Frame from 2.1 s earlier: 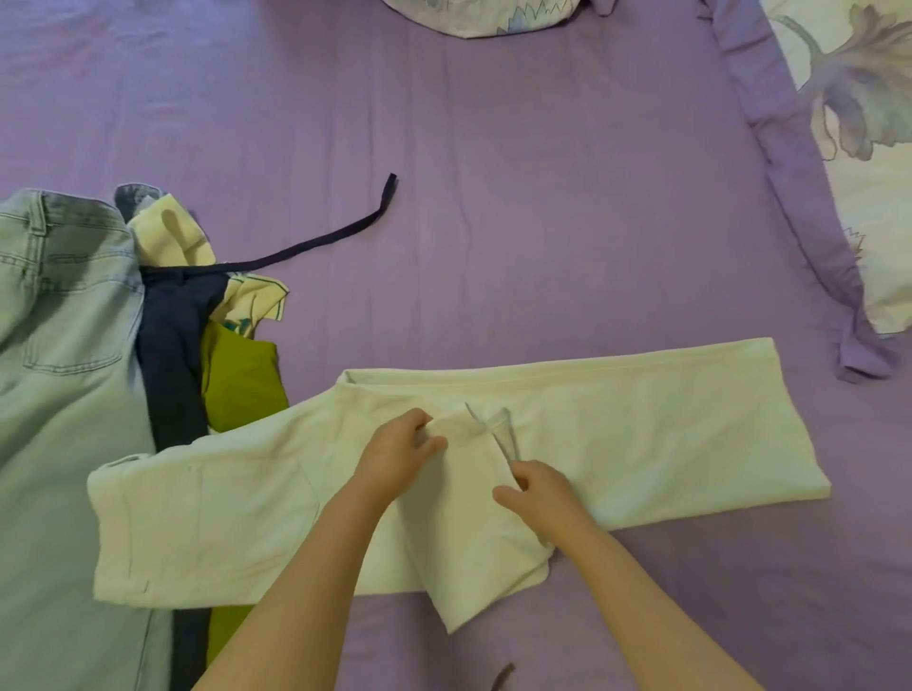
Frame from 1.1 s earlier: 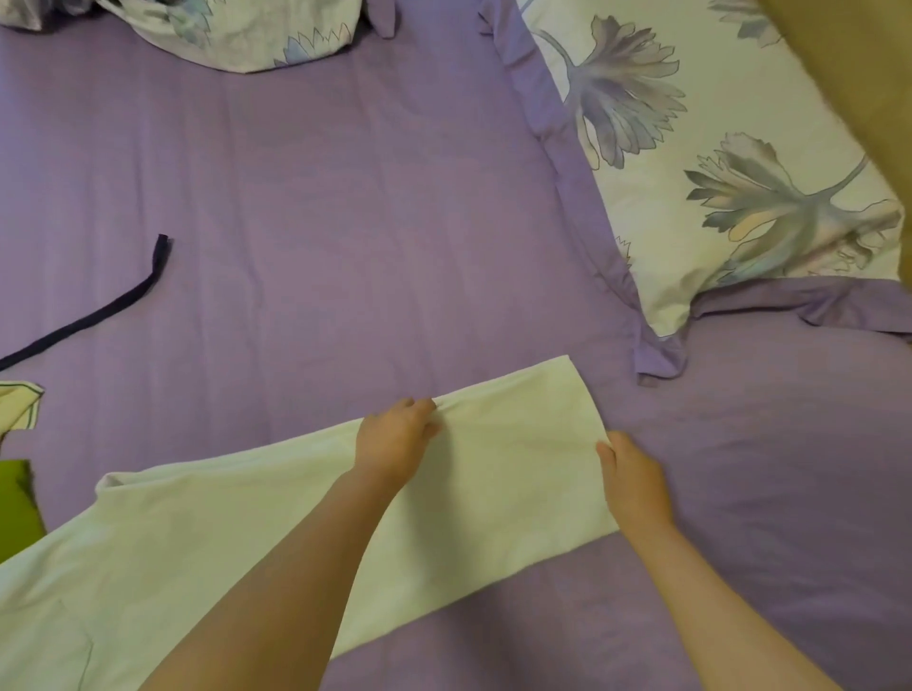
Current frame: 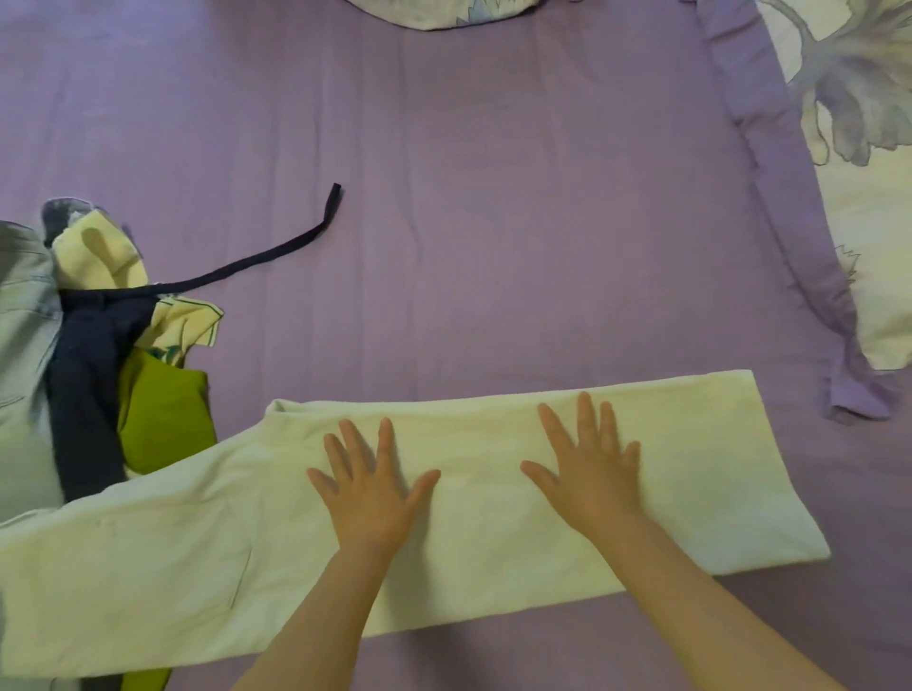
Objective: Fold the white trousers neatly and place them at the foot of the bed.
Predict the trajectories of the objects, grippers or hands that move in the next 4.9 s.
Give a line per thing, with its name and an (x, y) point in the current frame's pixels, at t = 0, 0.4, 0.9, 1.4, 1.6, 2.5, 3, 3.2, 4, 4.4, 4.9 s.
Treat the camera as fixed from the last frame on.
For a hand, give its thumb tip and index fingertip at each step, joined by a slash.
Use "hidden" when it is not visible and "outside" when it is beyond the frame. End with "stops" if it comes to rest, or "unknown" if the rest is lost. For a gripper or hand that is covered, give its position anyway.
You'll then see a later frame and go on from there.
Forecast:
white trousers: (420, 516) (387, 518) (350, 524) (342, 519) (344, 518) (263, 523) (271, 537) (215, 573) (483, 510) (487, 506) (479, 500)
left hand: (430, 465)/(377, 417) (389, 461)/(358, 398) (285, 408)/(295, 397) (273, 395)/(287, 379) (254, 474)/(252, 456) (90, 571)/(44, 534) (37, 618)/(36, 626) (30, 617)/(23, 572) (331, 531)/(319, 477) (379, 507)/(360, 450) (391, 492)/(376, 444)
right hand: (526, 456)/(548, 400) (425, 457)/(436, 399) (357, 414)/(364, 398) (376, 412)/(376, 403) (328, 500)/(324, 458) (172, 572)/(164, 505) (199, 606)/(188, 537) (87, 568)/(142, 536) (448, 489)/(461, 455) (439, 507)/(461, 444) (425, 484)/(438, 443)

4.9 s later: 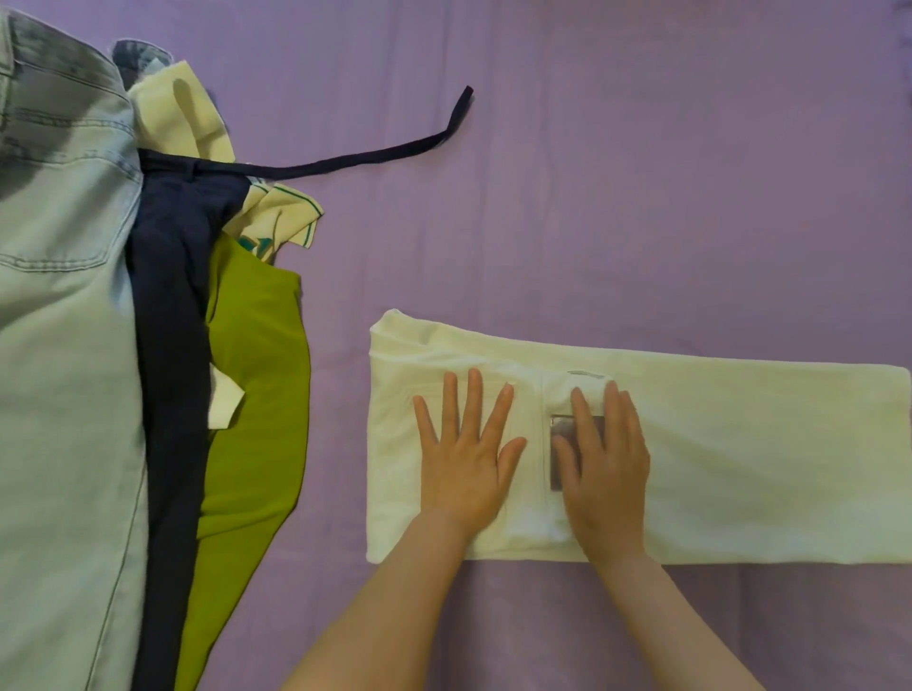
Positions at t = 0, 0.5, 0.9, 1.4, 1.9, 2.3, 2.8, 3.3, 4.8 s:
white trousers: (627, 456) (629, 459) (790, 524) (857, 479) (778, 455) (816, 482) outside outside hidden
left hand: (516, 436)/(498, 383) (410, 423)/(365, 401) (556, 381)/(609, 404) (783, 471)/(798, 421) (759, 478)/(743, 409) (733, 457)/(710, 451) outside outside outside
right hand: (564, 431)/(579, 391) (534, 436)/(564, 386) (564, 430)/(549, 382) outside (869, 463)/outside outside outside outside outside

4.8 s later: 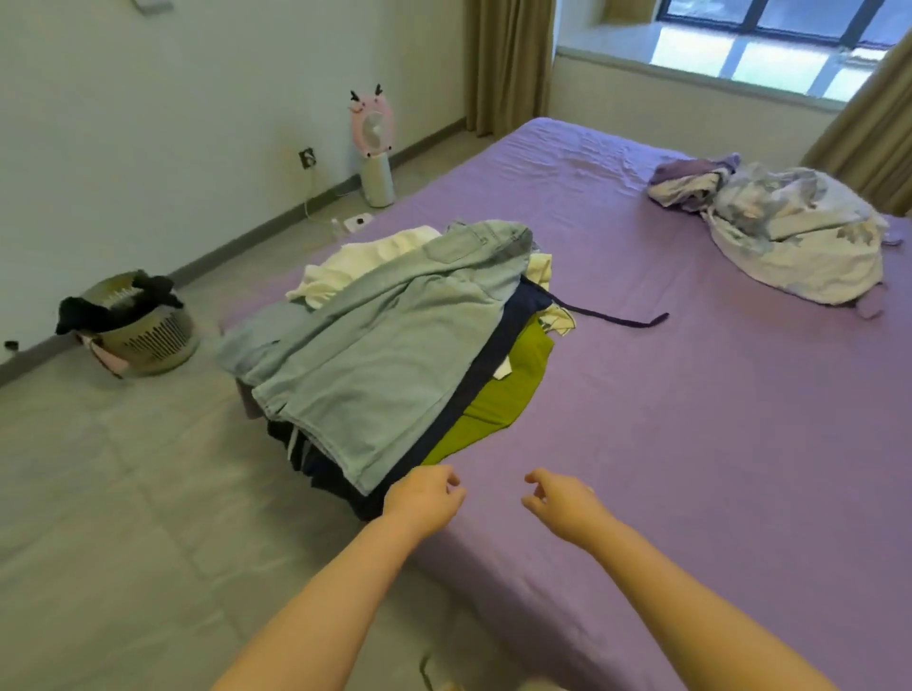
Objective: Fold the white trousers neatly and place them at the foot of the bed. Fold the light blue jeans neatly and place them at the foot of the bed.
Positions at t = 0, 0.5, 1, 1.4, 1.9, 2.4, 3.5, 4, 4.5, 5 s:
light blue jeans: (392, 349) (392, 349) (392, 349) (392, 349) (483, 323) (459, 269) (339, 213) (252, 222) (258, 214) (507, 353)
left hand: (460, 484)/(456, 477) (405, 366)/(400, 376) (432, 256)/(430, 269) (452, 224)/(453, 229) (466, 232)/(461, 232) (432, 164)/(436, 169) outside outside outside outside
right hand: (523, 490)/(526, 473) (461, 361)/(468, 362) (474, 253)/(480, 262) (491, 227)/(496, 234) (505, 227)/(517, 230) (502, 140)/(502, 146) (323, 60)/(343, 54) (210, 12)/(226, 29) outside outside

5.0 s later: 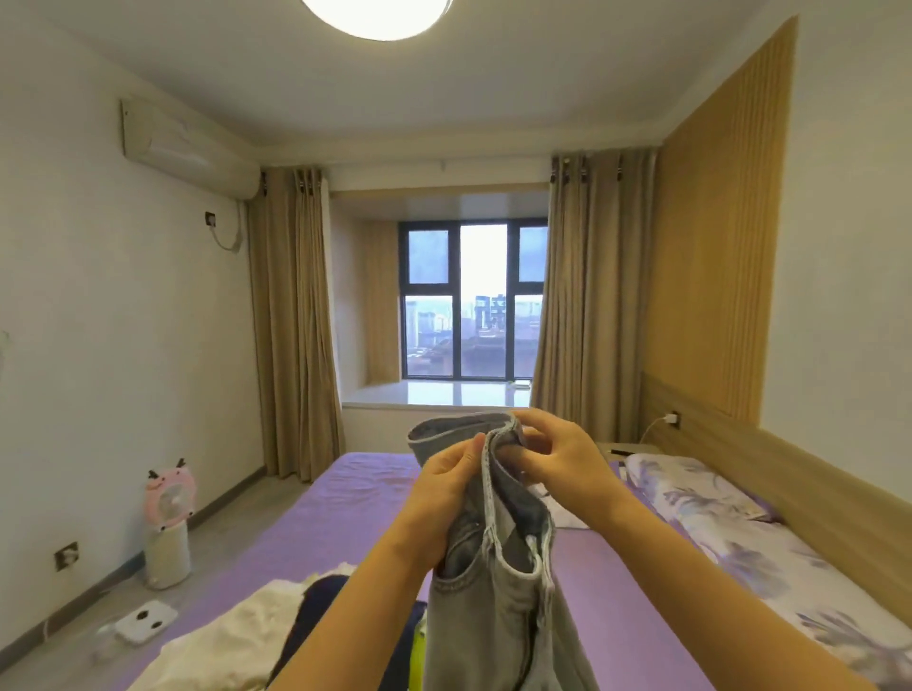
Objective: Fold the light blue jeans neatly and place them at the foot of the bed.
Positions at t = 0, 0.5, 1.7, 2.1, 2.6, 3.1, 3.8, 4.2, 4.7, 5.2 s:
light blue jeans: (496, 591) outside outside outside outside hidden hidden hidden hidden outside
left hand: (486, 436)/(516, 442) (507, 453)/(509, 465) (460, 466)/(464, 468) (425, 488)/(434, 487) (407, 525)/(395, 507) (406, 530)/(412, 526) (508, 562)/(542, 536) (428, 466)/(457, 452) (229, 419)/(224, 385) (458, 514)/(400, 533)
right hand: (491, 446)/(492, 419) (682, 440)/(681, 436) (716, 492)/(687, 486) (665, 520)/(669, 516) (681, 527)/(704, 531) (688, 553)/(722, 551) (498, 536)/(504, 513) (522, 653)/(553, 513) (375, 547)/(375, 525) (394, 583)/(401, 546)

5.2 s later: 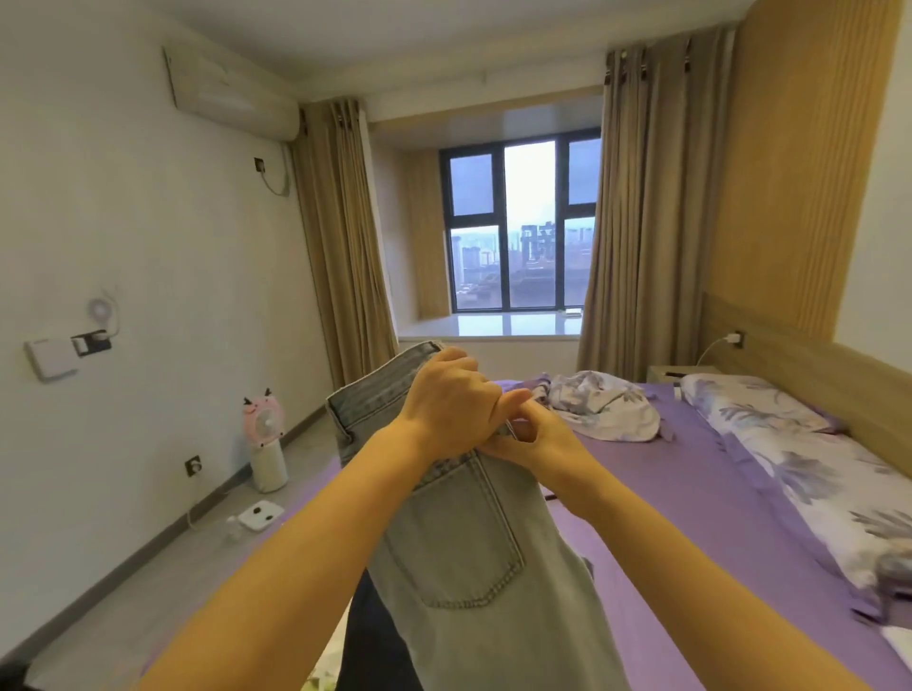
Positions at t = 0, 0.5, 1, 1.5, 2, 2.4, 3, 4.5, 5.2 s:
light blue jeans: (484, 570) (490, 544) (502, 544) (617, 515) (717, 500) (698, 537) (575, 587) (573, 609) (571, 586)
left hand: (522, 388)/(474, 407) (547, 366)/(485, 364) (516, 357)/(456, 357) (565, 332)/(497, 329) (651, 403)/(591, 379) (594, 458)/(547, 453) (503, 553)/(473, 554) (630, 600)/(621, 597) (537, 549)/(524, 551)
right hand: (474, 438)/(477, 414) (555, 509)/(548, 524) (556, 505)/(548, 486) (673, 431)/(662, 428) (779, 432)/(778, 450) (703, 438)/(705, 442) (565, 540)/(569, 542) (676, 630)/(680, 623) (571, 558)/(569, 555)

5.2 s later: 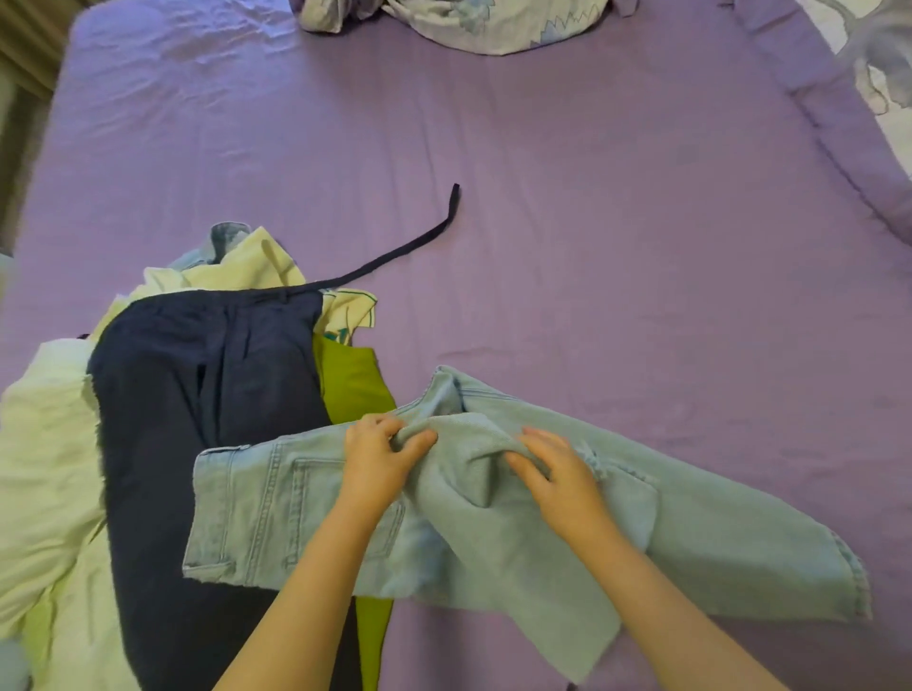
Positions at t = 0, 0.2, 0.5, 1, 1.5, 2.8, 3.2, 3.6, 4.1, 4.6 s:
light blue jeans: (513, 513) (492, 518) (500, 522) (496, 509) (520, 516) (606, 460) (610, 431) (613, 420) (550, 453) (540, 457)
left hand: (432, 434)/(408, 454) (427, 470)/(427, 445) (473, 480)/(477, 457) (554, 417)/(539, 394) (613, 437)/(556, 429) (712, 353)/(698, 362) (728, 326)/(721, 339) (743, 334)/(723, 307) (577, 392)/(566, 386) (569, 481)/(541, 426)
right hand: (505, 452)/(499, 436) (475, 493)/(487, 444) (553, 486)/(548, 462) (700, 486)/(724, 483) (745, 476)/(746, 474) (803, 388)/(830, 417) (787, 422)/(820, 406) (813, 439)/(822, 428) (709, 449)/(703, 433) (668, 461)/(684, 457)

